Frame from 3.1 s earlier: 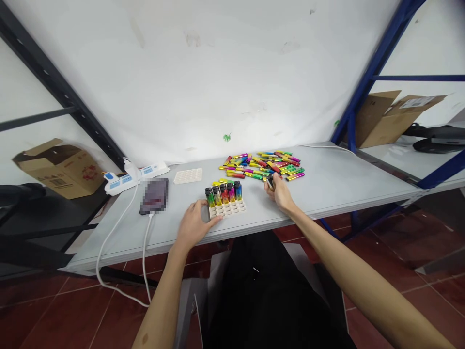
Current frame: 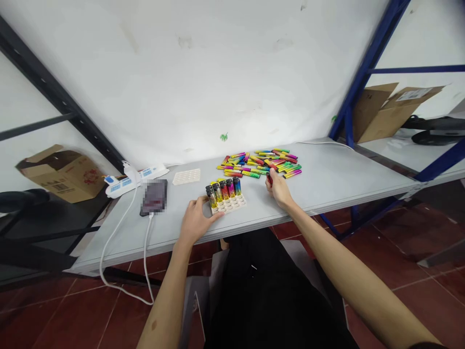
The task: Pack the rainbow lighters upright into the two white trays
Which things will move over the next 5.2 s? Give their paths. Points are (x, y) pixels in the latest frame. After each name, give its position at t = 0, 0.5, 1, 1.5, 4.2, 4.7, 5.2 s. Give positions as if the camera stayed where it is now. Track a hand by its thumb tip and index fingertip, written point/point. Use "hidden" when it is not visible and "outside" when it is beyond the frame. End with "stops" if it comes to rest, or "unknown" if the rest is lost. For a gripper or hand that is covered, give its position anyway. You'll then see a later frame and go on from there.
red rainbow lighter: hidden hidden (267, 179) (224, 192) (219, 198) stops
green rainbow lighter: hidden hidden hidden hidden hidden (268, 176) (235, 186)

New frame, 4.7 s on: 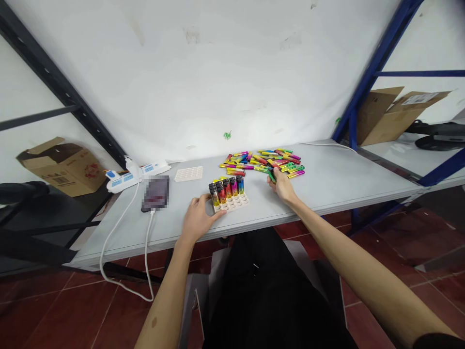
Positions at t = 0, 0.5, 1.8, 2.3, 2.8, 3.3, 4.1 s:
green rainbow lighter: (272, 175) (238, 184) (229, 194) stops
right hand: (274, 168)/(269, 183) (235, 189)/(235, 182) (268, 176)/(271, 171) (266, 173)/(269, 175) (266, 170)/(267, 174) (272, 169)/(274, 185) (273, 168)/(266, 183)

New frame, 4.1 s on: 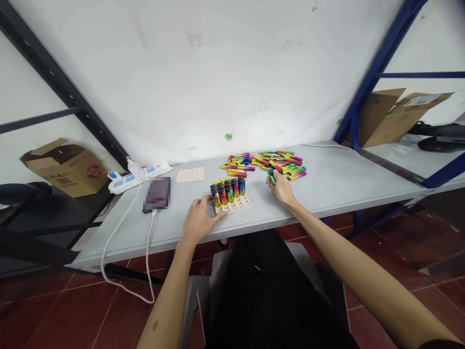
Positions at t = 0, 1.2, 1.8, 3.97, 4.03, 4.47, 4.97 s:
green rainbow lighter: (272, 177) (242, 188) (236, 193) stops
right hand: (274, 170)/(267, 185) (242, 182)/(252, 191) (286, 168)/(285, 168) unknown

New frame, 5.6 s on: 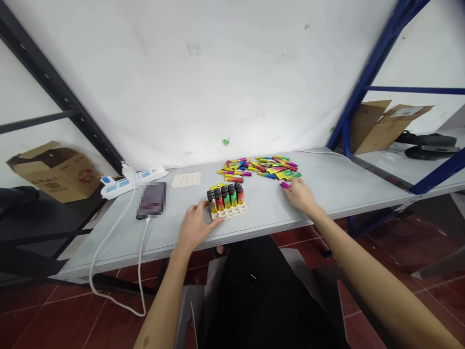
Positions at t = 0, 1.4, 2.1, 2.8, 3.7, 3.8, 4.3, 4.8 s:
magenta rainbow lighter: (286, 185) hidden (270, 184) (218, 205) (217, 204) (217, 205) (213, 205) (217, 192)

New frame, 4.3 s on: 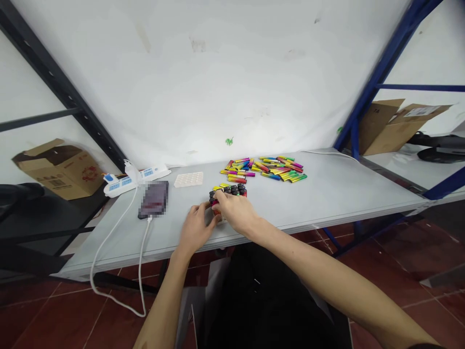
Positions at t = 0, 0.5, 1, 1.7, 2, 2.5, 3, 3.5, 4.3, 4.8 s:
magenta rainbow lighter: (216, 207) (220, 193) stops
gold rainbow lighter: hidden (220, 180) (228, 190) (266, 163) (269, 168) (268, 168) (271, 171) (272, 171) (242, 190) (230, 199)
green rainbow lighter: hidden (226, 177) (233, 189) (252, 180) stops
left hand: (218, 215)/(213, 207) (218, 222)/(211, 204) (222, 233)/(214, 208) (226, 211)/(224, 192) (225, 208)/(222, 189) (226, 209)/(222, 190) stops
right hand: (217, 207)/(218, 202) (215, 199)/(223, 204) (234, 192)/(234, 190) (270, 150)/(266, 160) (266, 158)/(264, 162) (264, 158)/(266, 165) (269, 162)/(272, 174) (269, 162)/(271, 174) (240, 185)/(238, 180) (229, 191)/(228, 192)

